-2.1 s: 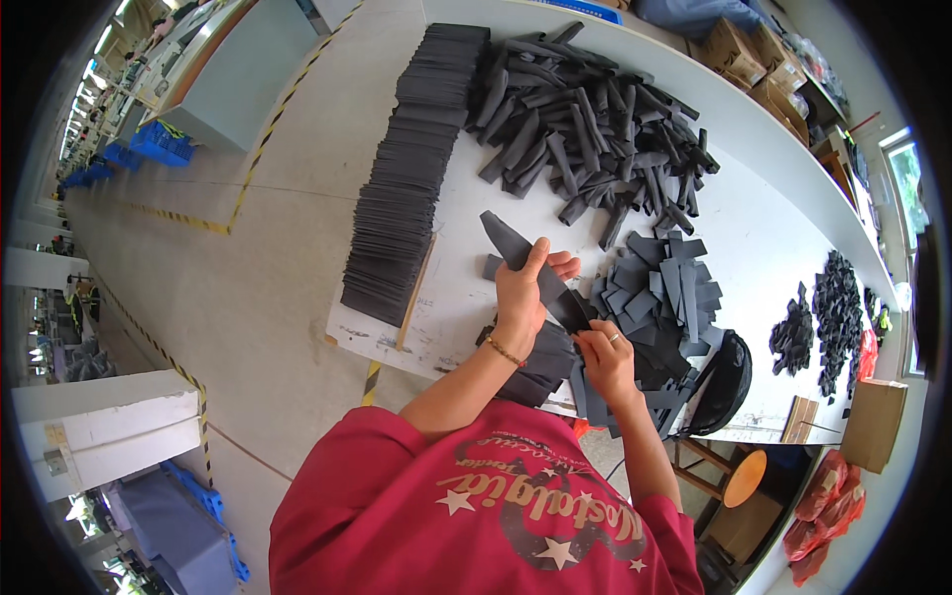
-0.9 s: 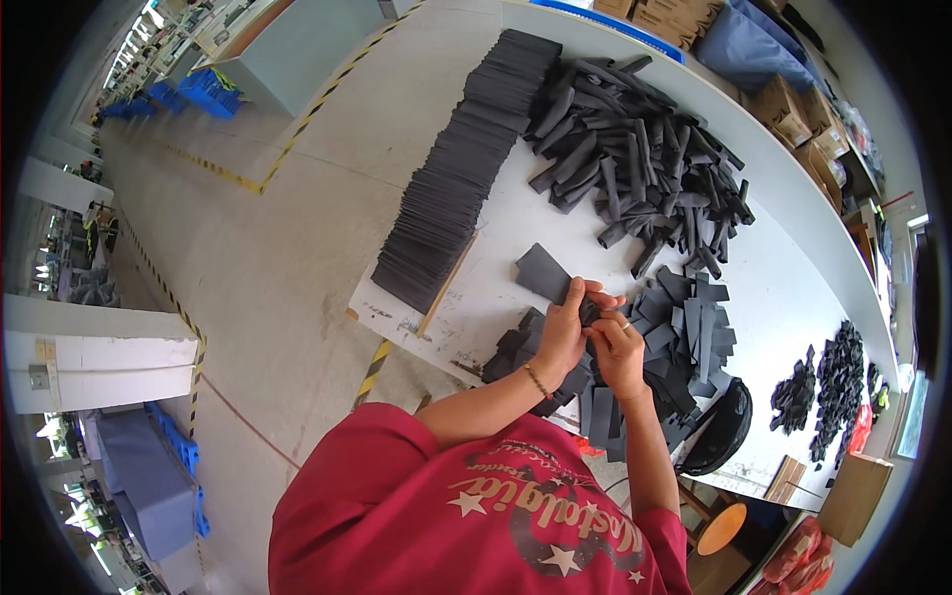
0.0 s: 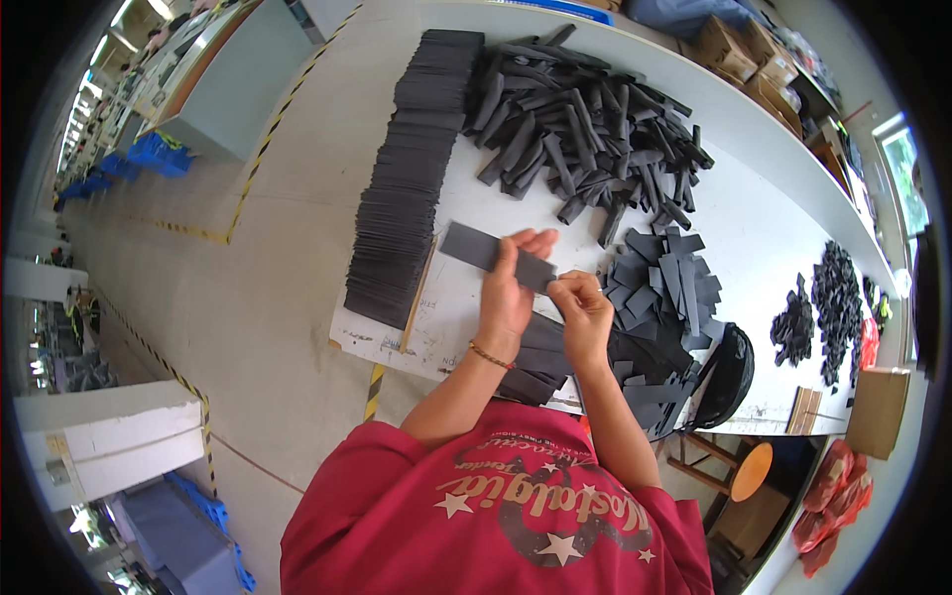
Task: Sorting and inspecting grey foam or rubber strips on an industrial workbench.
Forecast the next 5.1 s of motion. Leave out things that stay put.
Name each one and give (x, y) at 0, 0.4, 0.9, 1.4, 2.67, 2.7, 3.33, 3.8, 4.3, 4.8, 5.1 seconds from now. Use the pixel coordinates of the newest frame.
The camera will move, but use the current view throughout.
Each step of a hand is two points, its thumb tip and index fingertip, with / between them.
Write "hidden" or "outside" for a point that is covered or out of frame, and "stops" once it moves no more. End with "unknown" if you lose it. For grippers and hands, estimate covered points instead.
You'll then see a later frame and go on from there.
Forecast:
grey fabric sleeve: (498, 256) (510, 245) (543, 250) (535, 242) (526, 272) (527, 271) (520, 272) stops
grey fabric sleeve: hidden hidden hidden hidden hidden hidden hidden hidden (495, 144) (514, 210) (527, 229)
flat dark insert strip: hidden hidden hidden hidden hidden hidden hidden hidden hidden (633, 295) (580, 290)
left hand: (500, 237)/(529, 232) (515, 233)/(544, 229) (512, 243)/(514, 243) (540, 272)/(540, 280) (492, 259)/(496, 256) (490, 257)/(495, 255) (487, 280)/(492, 255) (490, 198)/(489, 195) (497, 152)/(492, 154) (513, 209)/(517, 213) (529, 229)/(538, 229)
right hand: (564, 288)/(565, 293) (553, 262)/(542, 270) (572, 293)/(579, 268) (567, 274)/(563, 276) (557, 284)/(561, 285) (556, 283)/(561, 284) (549, 284)/(554, 287) (599, 280)/(604, 280) (676, 310)/(677, 307) (628, 293)/(644, 286) (576, 307)/(590, 285)

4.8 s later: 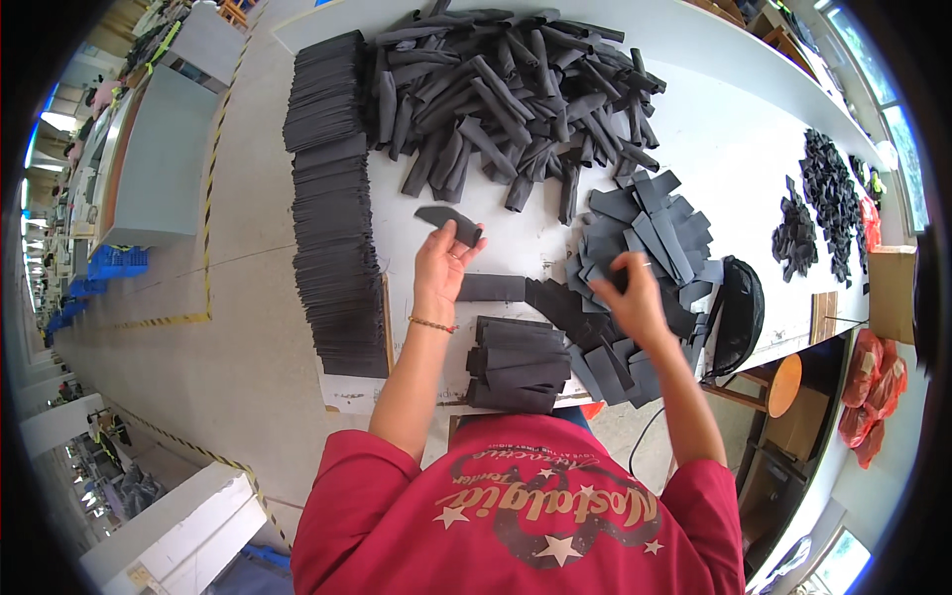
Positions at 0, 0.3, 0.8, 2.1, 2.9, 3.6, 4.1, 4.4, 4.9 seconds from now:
grey fabric sleeve: (451, 223) (471, 242) (503, 263) (468, 290) (474, 283) (464, 291) (491, 283) (472, 263) (475, 260)
flat dark insert strip: (613, 278) (548, 303) (553, 288) (537, 322) (534, 307) hidden hidden hidden hidden
left hand: (450, 224)/(456, 224) (473, 243)/(484, 237) (511, 267)/(520, 259) (512, 281)/(531, 273) (503, 274)/(527, 258) (478, 274)/(503, 252) (483, 278)/(491, 277) (479, 272)/(478, 270) (486, 275)/(483, 268)
right hand: (606, 279)/(622, 264) (549, 322)/(558, 295) (557, 306)/(560, 280) (550, 341)/(555, 333) (545, 324)/(548, 321) (554, 294)/(546, 300) (540, 311)/(539, 305) (556, 289)/(553, 275) (542, 280)/(535, 274)

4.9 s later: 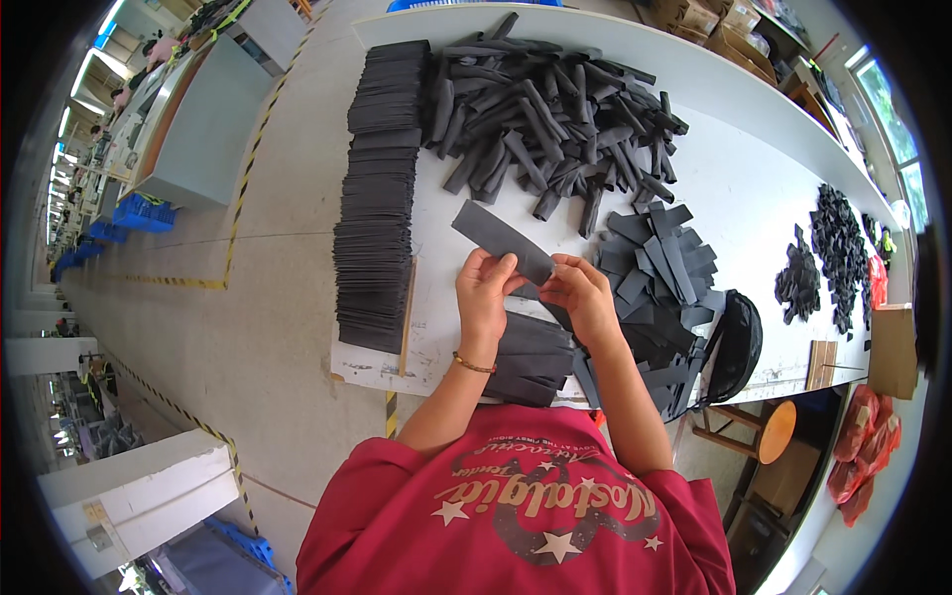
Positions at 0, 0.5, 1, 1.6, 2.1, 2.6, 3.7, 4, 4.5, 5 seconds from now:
grey fabric sleeve: (503, 242) (486, 240) (505, 252) (498, 263) (508, 265) (492, 259) (503, 277) (504, 278) (519, 275) (519, 275)
grey fabric sleeve: hidden hidden hidden hidden hidden (489, 166) (489, 166) (489, 166) (489, 166) (486, 193)
left hand: (510, 256)/(508, 250) (493, 251)/(490, 248) (512, 267)/(505, 271) (508, 276)/(502, 278) (504, 273)/(502, 274) (499, 266)/(497, 266) (475, 277)/(469, 276) (478, 281)/(469, 280) (479, 167)/(469, 161) (487, 184)/(483, 187)
right hand: (557, 268)/(552, 263) (559, 267)/(556, 267) (525, 269)/(524, 281) (529, 270)/(526, 274) (538, 271)/(537, 277) (535, 271)/(549, 268) (539, 291)/(544, 295) (536, 290)/(548, 295) (672, 274)/(676, 274) (675, 282)/(675, 277)

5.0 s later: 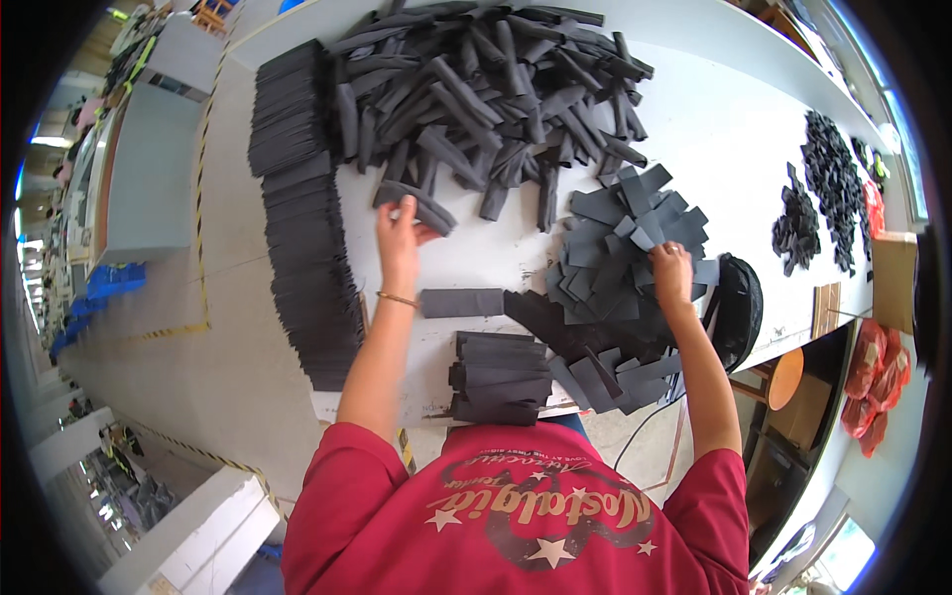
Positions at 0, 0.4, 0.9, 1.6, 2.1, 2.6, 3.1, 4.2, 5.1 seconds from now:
grey fabric sleeve: (415, 207) (455, 259) (440, 278) (450, 289) (447, 293) (441, 299) (454, 304) (432, 325) (434, 323)
flat dark insert strip: hidden (557, 301) (518, 327) (505, 320) (505, 325) (500, 329) (507, 332) (496, 345) (486, 337)
left hand: (413, 197)/(412, 198) (450, 250)/(455, 248) (445, 268)/(452, 266) (468, 287)/(468, 270) (454, 289)/(462, 274) (462, 302)/(462, 275) (471, 307)/(468, 279) (452, 308)/(476, 292) (447, 309)/(470, 293)
right hand: (658, 257)/(657, 250) (562, 318)/(581, 303) (525, 354)/(538, 334) (526, 333)/(522, 316) (532, 339)/(525, 322) (524, 343)/(519, 325) (531, 345)/(520, 330) (506, 362)/(510, 357) (499, 350)/(497, 347)

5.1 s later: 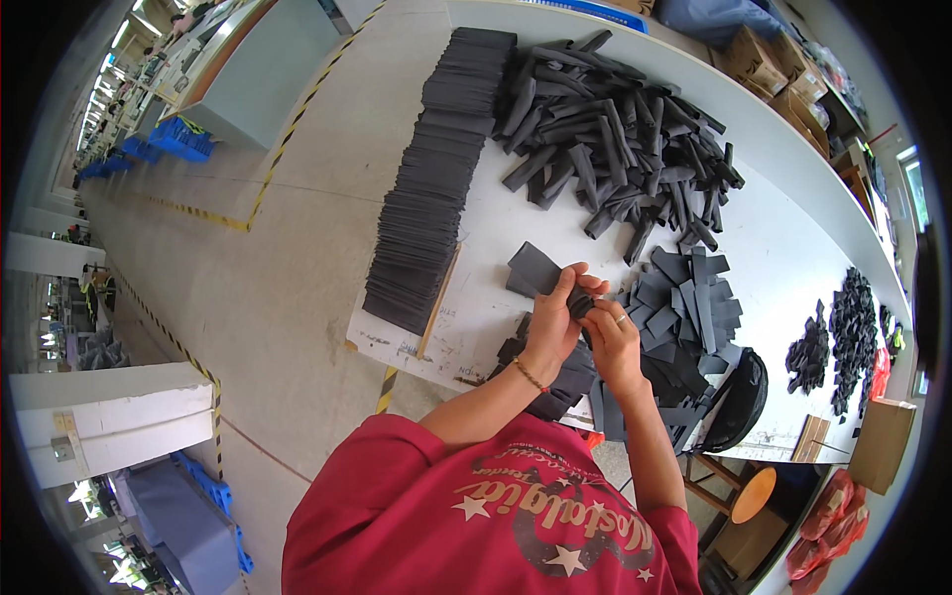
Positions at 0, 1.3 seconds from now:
left hand: (565, 268)/(584, 267) (459, 245)/(475, 248)

